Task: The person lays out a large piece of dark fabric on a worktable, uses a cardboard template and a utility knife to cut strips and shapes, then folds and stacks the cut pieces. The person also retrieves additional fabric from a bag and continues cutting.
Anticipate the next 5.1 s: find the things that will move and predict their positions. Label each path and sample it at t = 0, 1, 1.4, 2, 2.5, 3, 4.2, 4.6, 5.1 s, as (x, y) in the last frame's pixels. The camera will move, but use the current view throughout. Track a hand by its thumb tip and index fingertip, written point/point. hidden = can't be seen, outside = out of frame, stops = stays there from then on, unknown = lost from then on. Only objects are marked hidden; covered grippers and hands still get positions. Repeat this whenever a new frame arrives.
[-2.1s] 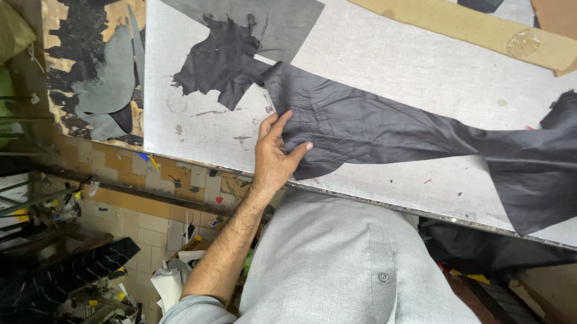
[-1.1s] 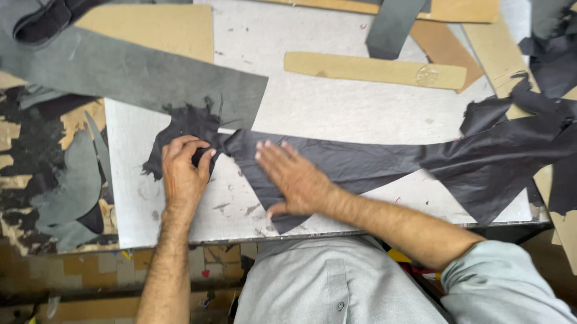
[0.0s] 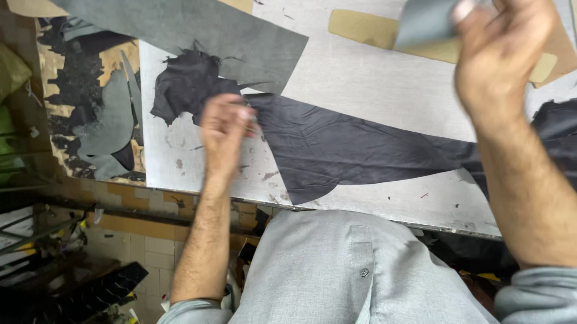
large dark leather piece: (415, 151) (415, 151) (415, 151) (415, 151) outside outside (489, 175) stops
grey strip template: (431, 20) (355, 142) (357, 137) (363, 142) (351, 145) (353, 137) stops
teal utility knife: hidden hidden hidden hidden hidden outside outside (439, 168) (432, 165)
left hand: (239, 115)/(239, 104) (300, 130)/(298, 120) (307, 123)/(306, 102) (324, 147)/(323, 120) (438, 214)/(448, 180) (472, 222)/(482, 176) (394, 185)/(398, 173) (414, 168)/(424, 156) (416, 162)/(429, 148)
right hand: (435, 48)/(436, 30) (408, 155)/(413, 147) (411, 170)/(422, 156) (419, 173)/(432, 159) outside (554, 221)/(562, 226) (550, 192)/(558, 182) (432, 168)/(447, 152) (427, 168)/(437, 155)

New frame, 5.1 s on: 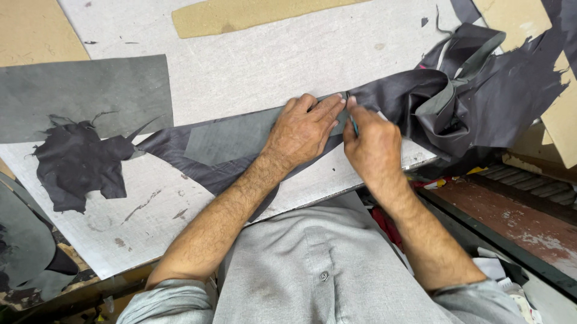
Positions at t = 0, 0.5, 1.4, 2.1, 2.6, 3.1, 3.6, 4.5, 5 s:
grey strip template: (261, 131) (261, 131) (261, 131) (261, 131) (261, 131) (261, 131) (261, 131) (261, 131) (278, 121)
teal utility knife: (352, 119) (373, 128) (173, 89) (221, 108) (273, 118) (195, 162) (220, 161) (364, 127) (342, 108)
left hand: (335, 124)/(340, 102) (277, 149)/(282, 133) (199, 153)/(191, 145) (211, 147)/(206, 148) (168, 150)/(175, 138) (171, 148)/(178, 135) (164, 146)/(172, 135) (200, 156)/(208, 140) (226, 159)/(189, 113)
right hand: (350, 123)/(353, 105) (372, 141)/(364, 120) (175, 125)/(160, 125) (198, 107)/(190, 107) (276, 124)/(278, 118) (176, 168)/(165, 157) (201, 170)/(193, 168) (333, 126)/(330, 129) (328, 121)/(338, 88)

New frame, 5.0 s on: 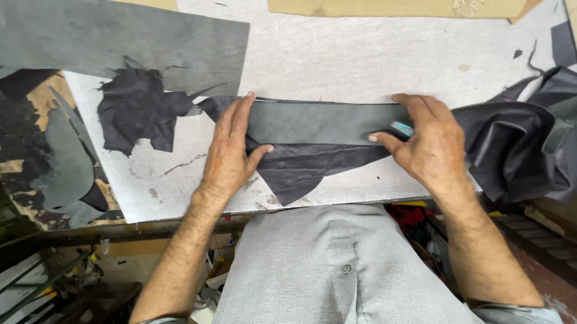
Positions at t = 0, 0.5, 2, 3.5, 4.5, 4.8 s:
large dark leather piece: (514, 144) (514, 144) (514, 144) (514, 144) (513, 144) (450, 197)
grey strip template: (326, 123) (344, 113) (267, 11) stops
teal utility knife: (402, 130) (427, 91) (318, 134) (488, 245) (390, 140) (339, 243)
dark leather strip: hidden (312, 94) (234, 13) stops
ragged dark leather offcut: hidden (203, 109) (199, 121) hidden hidden hidden
left hand: (270, 148)/(250, 98) (276, 144)/(228, 89) (132, 93)/(71, 55) (423, 145)/(430, 104) (338, 193)/(349, 173) (349, 136)/(371, 128)
right hand: (382, 138)/(403, 109) (386, 111)/(396, 91) (282, 167)/(278, 126) (466, 244)/(483, 241) (385, 164)/(392, 126) (359, 274)/(322, 254)

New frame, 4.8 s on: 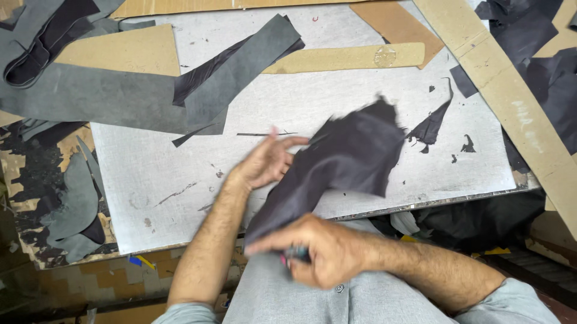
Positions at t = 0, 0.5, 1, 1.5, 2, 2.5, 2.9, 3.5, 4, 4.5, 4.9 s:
large dark leather piece: (338, 162) (276, 88) (269, 122) (252, 130) (275, 178) (268, 158) (259, 152) (209, 159) stops
grey strip template: (240, 70) (240, 70) (240, 70) (240, 70) (240, 70) (240, 70) (240, 70) (240, 70) (261, 36) (352, 198) (316, 144)
teal utility knife: (296, 254) (390, 153) (423, 81) (436, 86) stops
left hand: (283, 142)/(309, 142) (172, 89)/(149, 73) (184, 142)/(128, 135) (156, 137)/(153, 140) (176, 164)/(172, 164) (185, 149)/(182, 147) (170, 152)/(166, 150) (189, 141)/(189, 132) (220, 139)/(201, 122) (307, 201)/(310, 177) (244, 152)/(236, 145)
right hand: (294, 259)/(258, 240) (376, 125)/(369, 119) (389, 93)/(409, 74) (323, 102)/(333, 96) (378, 134)/(378, 128) (324, 173)/(346, 112) (233, 234)/(220, 169) (297, 80)/(308, 51) outside (351, 164)/(342, 159) (366, 139)/(369, 132)

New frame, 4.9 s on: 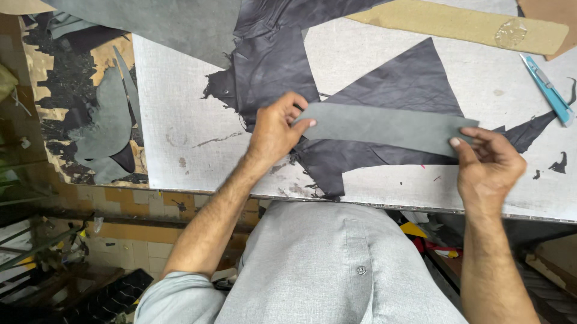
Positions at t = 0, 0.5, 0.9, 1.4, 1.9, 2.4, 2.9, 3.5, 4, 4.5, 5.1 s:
large dark leather piece: (347, 148) (347, 148) (347, 148) (347, 148) (347, 148) (347, 148) (347, 148) (360, 164) (365, 160) (359, 153) (359, 153)
grey strip template: (386, 128) (383, 138) (432, 131) (386, 129) (379, 132) (381, 130) (390, 132) (386, 130) (388, 132) (383, 131) (383, 117)
teal utility knife: (547, 89) (547, 89) (547, 89) (547, 89) (547, 89) (547, 89) (547, 89) (547, 89) (547, 89) (547, 89) (563, 69)
left hand: (315, 123)/(308, 112) (314, 129)/(313, 122) (382, 155)/(381, 132) (312, 132)/(303, 105) (313, 154)/(305, 117) (314, 150)/(308, 122) (327, 138)/(329, 126) (331, 149)/(339, 128) (334, 157)/(342, 132) (336, 154)/(342, 140) (331, 147)/(340, 133)
right hand: (459, 141)/(467, 134) (443, 139)/(454, 133) (457, 103)/(465, 96) (444, 139)/(464, 122) (427, 151)/(452, 131) (438, 142)/(454, 133) (351, 188)/(362, 171) (318, 184)/(321, 178) (483, 146)/(503, 138) (469, 147)/(471, 140) (571, 87)/(573, 76)

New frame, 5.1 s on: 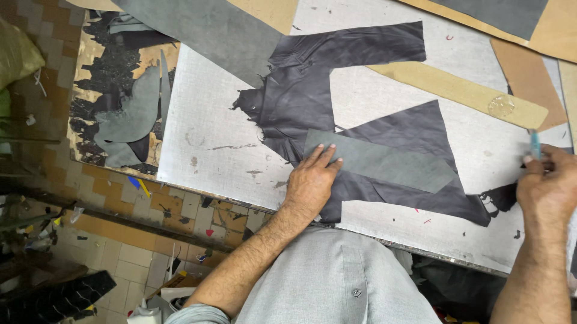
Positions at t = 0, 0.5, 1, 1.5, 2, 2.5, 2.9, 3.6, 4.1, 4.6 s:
teal utility knife: (535, 146) (345, 79) (315, 48) (323, 93) (329, 52) (353, 127) (407, 144) (412, 147) (470, 166) (480, 188)
left hand: (327, 172)/(338, 161) (339, 168)/(340, 156) (343, 162)/(342, 154) (345, 158)/(342, 154) (343, 160)/(341, 154) (330, 171)/(338, 158) (328, 173)/(341, 158) (365, 181)/(374, 174) (374, 178)/(387, 168) (423, 193)/(436, 178)
right hand: (537, 159)/(539, 150) (335, 90)/(331, 67) (308, 58)/(316, 48) (321, 133)/(302, 138) (327, 105)/(306, 103) (324, 123)/(319, 118) (375, 133)/(365, 129) (370, 138)/(376, 141) (437, 157)/(426, 150) (475, 183)/(478, 176)

